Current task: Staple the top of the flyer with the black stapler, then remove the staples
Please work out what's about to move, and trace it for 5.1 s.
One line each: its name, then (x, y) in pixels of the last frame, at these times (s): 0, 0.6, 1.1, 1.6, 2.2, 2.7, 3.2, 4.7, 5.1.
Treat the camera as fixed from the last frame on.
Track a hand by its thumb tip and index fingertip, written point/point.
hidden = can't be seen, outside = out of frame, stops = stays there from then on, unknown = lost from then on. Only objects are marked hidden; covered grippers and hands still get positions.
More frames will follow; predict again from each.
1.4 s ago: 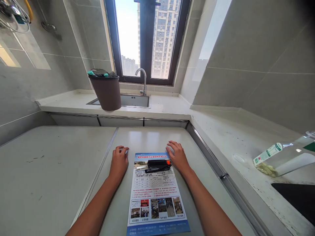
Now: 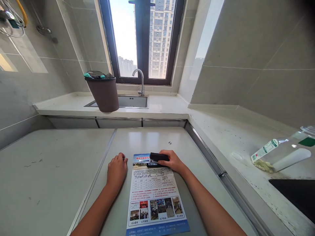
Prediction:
black stapler: (159, 159) (159, 160) (160, 160) (159, 161) (160, 161) (154, 170) (167, 149) (168, 165) (167, 167)
blue and white printed flyer: (154, 191) (154, 191) (154, 191) (154, 191) (154, 191) (154, 191) (154, 191) (146, 183) (145, 184)
left hand: (125, 159)/(125, 159) (135, 158)/(136, 156) (142, 162)/(142, 161) (145, 165)/(144, 165) (141, 167)/(143, 167) (146, 175)/(145, 169) (138, 160)/(141, 153) (132, 152)/(133, 153) (132, 152)/(133, 153)
right hand: (158, 162)/(160, 161) (157, 163)/(160, 161) (158, 163)/(160, 161) (158, 165)/(157, 160) (160, 165)/(157, 159) (152, 178)/(151, 169) (163, 149)/(166, 149) (162, 157)/(168, 166) (162, 159)/(166, 168)

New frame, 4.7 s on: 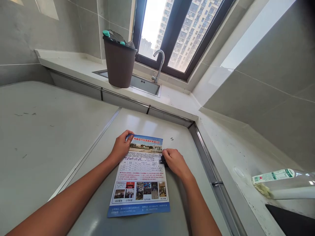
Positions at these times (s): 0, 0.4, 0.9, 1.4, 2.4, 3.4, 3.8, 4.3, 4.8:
black stapler: (165, 159) (163, 160) (162, 161) (162, 161) (170, 160) (173, 157) (176, 147) (145, 153) (151, 162)
blue and white printed flyer: (142, 170) (141, 171) (141, 171) (141, 171) (142, 170) (139, 175) (140, 176) (140, 179) (153, 181)
left hand: (134, 135)/(134, 137) (133, 136)/(134, 137) (134, 136)/(135, 137) (133, 136)/(135, 137) (133, 136)/(135, 138) (136, 138)/(138, 138) (136, 139)/(136, 139) (129, 136)/(129, 134) (120, 135)/(120, 133)
right hand: (163, 150)/(167, 161) (162, 151)/(164, 161) (162, 152)/(163, 162) (163, 152)/(163, 162) (159, 153)/(160, 156) (175, 160)/(173, 156) (179, 152)/(179, 150) (148, 158)/(150, 154) (155, 170)/(157, 165)

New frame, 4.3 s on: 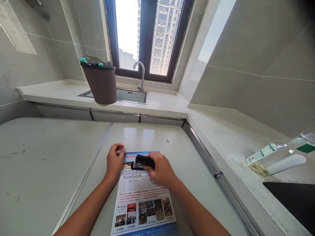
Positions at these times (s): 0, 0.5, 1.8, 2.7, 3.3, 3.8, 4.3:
black stapler: (144, 163) (152, 171) (168, 167) (168, 167) (150, 169) (115, 172) (114, 172)
blue and white printed flyer: (144, 191) (157, 189) (171, 184) (171, 184) (153, 186) (115, 189) (114, 190)
left hand: (124, 150)/(124, 147) (115, 151)/(115, 149) (116, 151)/(116, 151) (112, 152)/(113, 152) (73, 152)/(66, 156) (65, 152)/(60, 157) (68, 155)/(65, 156)
right hand: (147, 167)/(148, 163) (156, 178)/(157, 172) (171, 148)/(177, 153) (170, 146)/(166, 142) (154, 150)/(149, 140) (125, 153)/(119, 139) (172, 147)/(172, 152)

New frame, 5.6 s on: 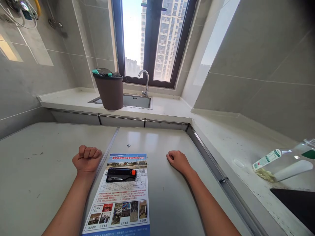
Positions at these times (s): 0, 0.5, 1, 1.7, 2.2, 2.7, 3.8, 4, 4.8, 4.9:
black stapler: (122, 174) (122, 174) (122, 174) (147, 168) (150, 168) (150, 165) (149, 165) (150, 165) (149, 160) (149, 160)
blue and white printed flyer: (123, 191) (123, 191) (123, 191) (149, 183) (153, 185) stops
left hand: (86, 156)/(82, 157) (88, 153)/(84, 156) (91, 153)/(86, 155) (132, 159)/(135, 161) (140, 176)/(141, 166) unknown
right hand: (169, 155)/(172, 161) (150, 163)/(149, 165) (149, 171)/(139, 170) (170, 162)/(163, 166) (155, 170)/(153, 164) (152, 171)/(152, 165) (161, 159)/(170, 163) (156, 162)/(158, 161) (157, 161)/(148, 159) (156, 161)/(148, 159)

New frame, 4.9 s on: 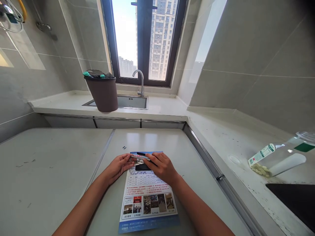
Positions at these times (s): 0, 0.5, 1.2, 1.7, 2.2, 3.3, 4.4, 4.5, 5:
black stapler: (144, 162) (150, 156) (149, 163) stops
left hand: (132, 156)/(135, 156) (131, 156)/(133, 154) (125, 156)/(131, 161) (127, 166)/(136, 166) (136, 172)/(143, 173) (128, 156)/(129, 150) (122, 154)/(124, 154) (124, 154)/(124, 154) (134, 160)/(135, 158)
right hand: (151, 163)/(142, 161) (157, 158)/(149, 154) (147, 170)/(150, 165) (148, 164)/(147, 161) (141, 173)/(140, 176) (173, 149)/(171, 149) (157, 153)/(156, 156) (154, 157)/(154, 158) (149, 167)/(147, 159)

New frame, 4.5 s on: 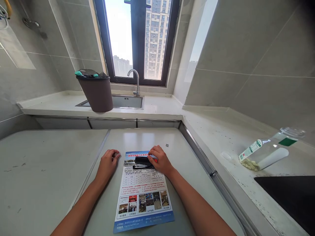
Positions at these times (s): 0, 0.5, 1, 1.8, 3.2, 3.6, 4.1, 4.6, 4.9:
black stapler: (145, 162) (144, 161) (144, 162) (147, 162) (157, 146) (162, 146) (165, 152) (162, 166) (160, 166)
blue and white printed flyer: (143, 186) (143, 186) (143, 186) (143, 186) (143, 185) (142, 186) (137, 183) stops
left hand: (119, 154)/(120, 153) (129, 159)/(130, 158) (132, 165)/(134, 164) (126, 166)/(129, 167) (128, 159)/(134, 153) (122, 162)/(131, 162) (122, 154)/(128, 157) stops
right hand: (149, 155)/(149, 156) (144, 166)/(142, 157) (144, 167)/(142, 158) (146, 166)/(144, 157) (159, 149)/(158, 144) (166, 150)/(163, 144) (163, 151)/(162, 150) (157, 153)/(158, 162) (155, 154)/(155, 162)

